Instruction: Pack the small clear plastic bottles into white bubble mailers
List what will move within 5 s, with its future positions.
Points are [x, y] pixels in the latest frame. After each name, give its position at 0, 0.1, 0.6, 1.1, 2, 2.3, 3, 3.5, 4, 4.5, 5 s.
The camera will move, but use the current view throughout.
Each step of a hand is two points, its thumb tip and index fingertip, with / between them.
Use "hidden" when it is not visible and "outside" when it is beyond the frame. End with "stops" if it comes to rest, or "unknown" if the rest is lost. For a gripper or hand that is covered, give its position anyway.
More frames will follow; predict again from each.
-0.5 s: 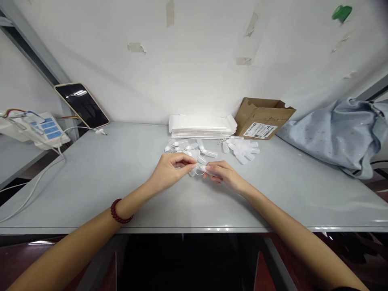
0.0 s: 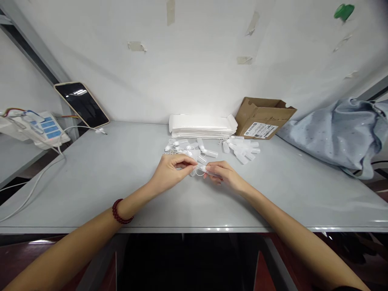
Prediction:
left hand: [195, 167]/[197, 167] [196, 165]/[198, 164] [195, 160]/[195, 168] [197, 165]/[197, 169] [197, 170]/[198, 174] [197, 171]/[198, 176] [199, 171]/[198, 176] [196, 165]/[197, 172] [198, 169]/[196, 175] [198, 171]/[198, 177] [199, 173]/[199, 178]

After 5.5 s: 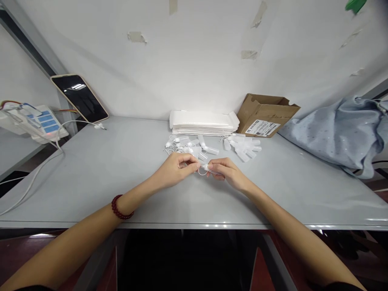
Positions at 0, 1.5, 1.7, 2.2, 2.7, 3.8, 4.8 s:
small clear bottle with white cap and cord: [209, 167] [194, 158] [194, 158] [195, 160] [195, 160] [195, 160] hidden
small clear bottle with white cap and cord: hidden hidden [235, 143] [234, 144] [221, 147] [211, 156] [210, 158]
left hand: [201, 164]/[200, 172] [188, 149]/[192, 150] [189, 149]/[192, 150] [189, 149]/[192, 153] [193, 152]/[196, 152] [192, 152]/[195, 159] [193, 156]/[197, 164]
right hand: [208, 166]/[212, 177] [216, 151]/[211, 149] [233, 144]/[231, 141] [236, 142]/[234, 142] [224, 144]/[219, 145] [214, 156]/[208, 158] [213, 157]/[205, 158]

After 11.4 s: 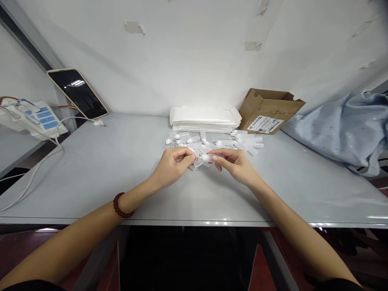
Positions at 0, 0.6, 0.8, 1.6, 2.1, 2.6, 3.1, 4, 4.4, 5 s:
small clear bottle with white cap and cord: [209, 158] [210, 160] [211, 162] [199, 141] [187, 139] stops
small clear bottle with white cap and cord: [226, 143] [226, 143] [226, 143] [224, 144] [224, 144] [226, 144] [219, 143] [209, 155] stops
left hand: [196, 156]/[196, 165] [197, 161]/[198, 169] [199, 162]/[199, 171] [188, 144]/[189, 151] [180, 137]/[183, 145] [179, 137]/[182, 147] [191, 147]/[192, 157] [192, 146]/[192, 153] [195, 148]/[193, 155] [195, 149]/[194, 157]
right hand: [211, 157]/[205, 156] [212, 159]/[206, 159] [213, 160]/[207, 161] [221, 144]/[219, 142] [223, 148]/[221, 143] [226, 148]/[224, 146] [219, 148]/[218, 141] [210, 161]/[208, 155] stops

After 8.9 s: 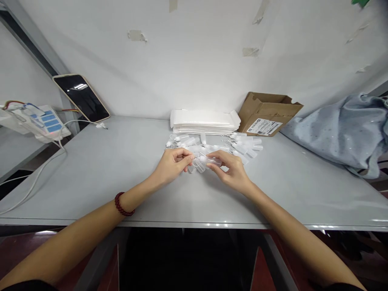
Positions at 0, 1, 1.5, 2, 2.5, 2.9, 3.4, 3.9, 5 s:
small clear bottle with white cap and cord: [210, 160] [209, 161] [209, 160] [209, 160] [210, 161] [213, 159] [213, 161] [212, 160] [173, 158]
left hand: [196, 157]/[193, 164] [196, 158]/[194, 166] [190, 151]/[192, 157] [195, 157]/[193, 163] [197, 159]/[194, 166] [195, 155]/[194, 163] [198, 159]/[195, 164] [194, 153]/[194, 163] [180, 139]/[181, 145]
right hand: [208, 164]/[206, 160] [207, 165]/[205, 160] [206, 165]/[204, 159] [207, 165]/[204, 158] [209, 165]/[206, 159] [211, 164]/[208, 157] [211, 166]/[208, 159] [211, 164]/[208, 157] [222, 153]/[215, 148]

